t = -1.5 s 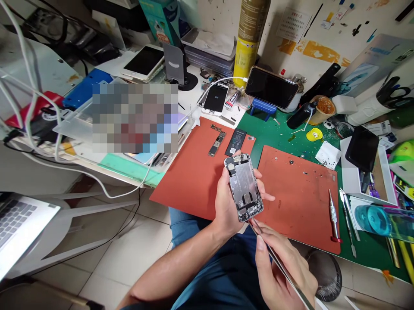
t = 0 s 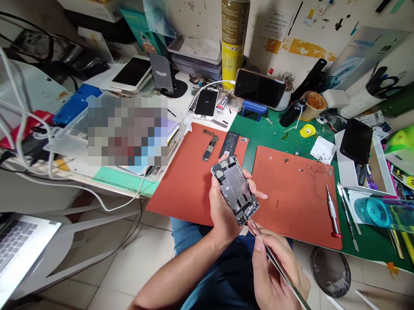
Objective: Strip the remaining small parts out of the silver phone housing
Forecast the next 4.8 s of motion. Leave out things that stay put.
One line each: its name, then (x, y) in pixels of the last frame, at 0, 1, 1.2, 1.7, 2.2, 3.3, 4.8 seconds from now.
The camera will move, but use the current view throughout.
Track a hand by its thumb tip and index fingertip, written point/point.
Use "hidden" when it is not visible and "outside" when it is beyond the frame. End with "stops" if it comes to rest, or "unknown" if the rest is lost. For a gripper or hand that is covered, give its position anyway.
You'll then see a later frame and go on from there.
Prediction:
silver phone housing: (235, 190) (236, 190) (236, 190) (234, 190) (233, 190) (234, 188) (282, 218)
metal tweezers: (277, 264) (275, 264) (275, 264) (266, 267) (260, 265) (266, 263) (337, 229)
left hand: (214, 173)/(226, 151) (215, 171)/(228, 151) (215, 172)/(229, 152) (215, 172)/(230, 153) (213, 173)/(222, 153) (213, 174)/(223, 154) (262, 259)/(261, 188)
right hand: (259, 241)/(258, 236) (257, 243)/(255, 238) (258, 243)/(256, 238) (253, 244)/(252, 240) (250, 243)/(250, 239) (253, 242)/(253, 239) (311, 208)/(304, 205)

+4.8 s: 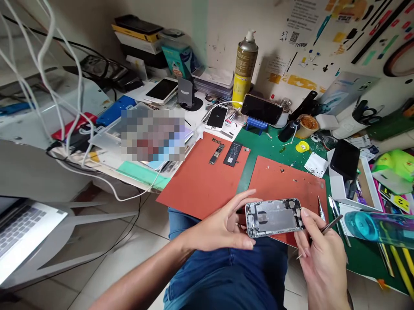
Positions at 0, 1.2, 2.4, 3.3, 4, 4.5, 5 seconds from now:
silver phone housing: (274, 217) (231, 227) (236, 226) (234, 224) (233, 223) (234, 223) (237, 223)
metal tweezers: (322, 231) (302, 215) (291, 209) (278, 238) (275, 234) (273, 237) (271, 238)
left hand: (254, 243)/(258, 189) (235, 186)/(262, 197) (238, 186)/(265, 199) (235, 180)/(256, 192) stops
right hand: (300, 210)/(296, 211) (291, 213)/(286, 211) (280, 201)/(275, 205) (261, 221)/(263, 217) (260, 220)/(263, 215) (258, 222)/(261, 215) (256, 224)/(260, 216)

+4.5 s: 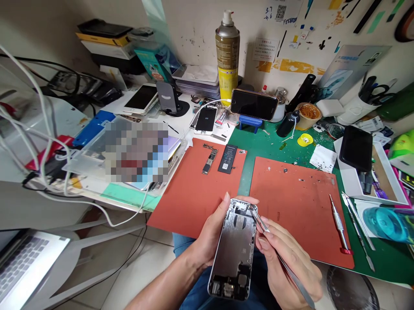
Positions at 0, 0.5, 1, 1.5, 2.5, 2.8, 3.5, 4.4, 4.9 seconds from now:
silver phone housing: (234, 248) (237, 249) (239, 248) (240, 247) (237, 250) (236, 250) (238, 248) (263, 228) (271, 228)
metal tweezers: (282, 260) (280, 262) (273, 258) (272, 258) (278, 258) (277, 257) (286, 259) (283, 263) (270, 270)
left hand: (231, 192)/(257, 202) (231, 192)/(257, 203) (230, 194)/(254, 201) (229, 193)/(253, 199) (227, 196)/(255, 204) (227, 196)/(255, 203) (231, 198)/(257, 204) (238, 238)/(247, 198) (249, 255)/(251, 206)
right hand: (263, 239)/(265, 235) (262, 240)/(264, 235) (260, 236)/(261, 234) (260, 235)/(258, 232) (262, 240)/(263, 236) (261, 240)/(263, 237) (265, 236)/(266, 236) (281, 264)/(276, 259) (265, 254)/(258, 253)

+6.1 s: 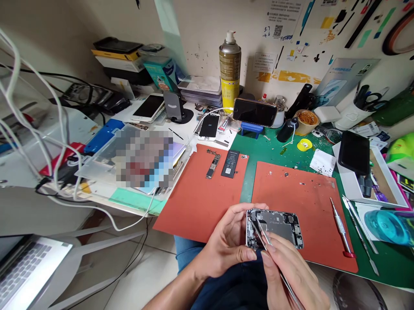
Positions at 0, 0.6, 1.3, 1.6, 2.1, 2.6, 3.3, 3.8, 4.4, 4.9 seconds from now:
metal tweezers: (276, 263) (301, 253) (301, 248) (301, 250) (273, 264) (278, 263) (278, 263) (275, 260) (272, 256) (269, 256)
left hand: (257, 259)/(257, 208) (261, 257)/(260, 208) (262, 248)/(259, 206) (262, 248)/(260, 206) (257, 256)/(257, 206) (256, 253)/(256, 209) (258, 255)/(258, 207) (261, 255)/(260, 207) (261, 258)/(259, 207) (259, 262)/(257, 209)
right hand: (268, 251)/(263, 249) (278, 233)/(277, 233) (275, 232)/(277, 226) (275, 233)/(276, 230) (266, 255)/(263, 249) (271, 251)/(269, 246) (268, 250)/(265, 244) unknown

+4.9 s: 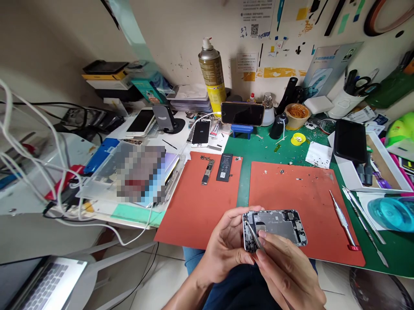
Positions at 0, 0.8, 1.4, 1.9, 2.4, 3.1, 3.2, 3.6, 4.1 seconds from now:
metal tweezers: (267, 258) (266, 258) (266, 257) (266, 256) (266, 255) (268, 259) (270, 260) (278, 266) (277, 264)
right hand: (262, 255)/(257, 254) (264, 254)/(258, 253) (264, 252)/(258, 250) (263, 252)/(258, 249) (263, 253)/(258, 250) (267, 251)/(259, 250) (268, 251)/(260, 249) (273, 250)/(267, 249) (271, 249)/(266, 247)

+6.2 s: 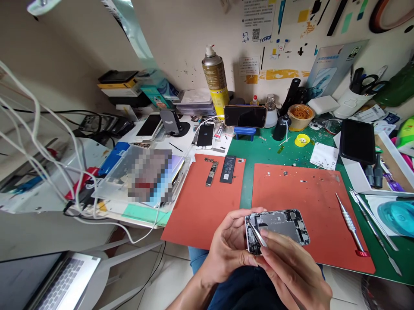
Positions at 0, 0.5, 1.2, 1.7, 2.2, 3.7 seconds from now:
metal tweezers: (273, 257) (270, 257) (274, 258) (270, 257) (270, 258) (327, 235)
left hand: (258, 270)/(250, 214) (258, 271)/(251, 214) (258, 273)/(255, 214) (257, 276)/(255, 215) (257, 275)/(255, 217) (261, 262)/(257, 212)
right hand: (267, 252)/(261, 248) (267, 258)/(257, 255) (276, 259)/(262, 256) (281, 263)/(263, 259) (278, 263)/(264, 260) (313, 226)/(305, 222)

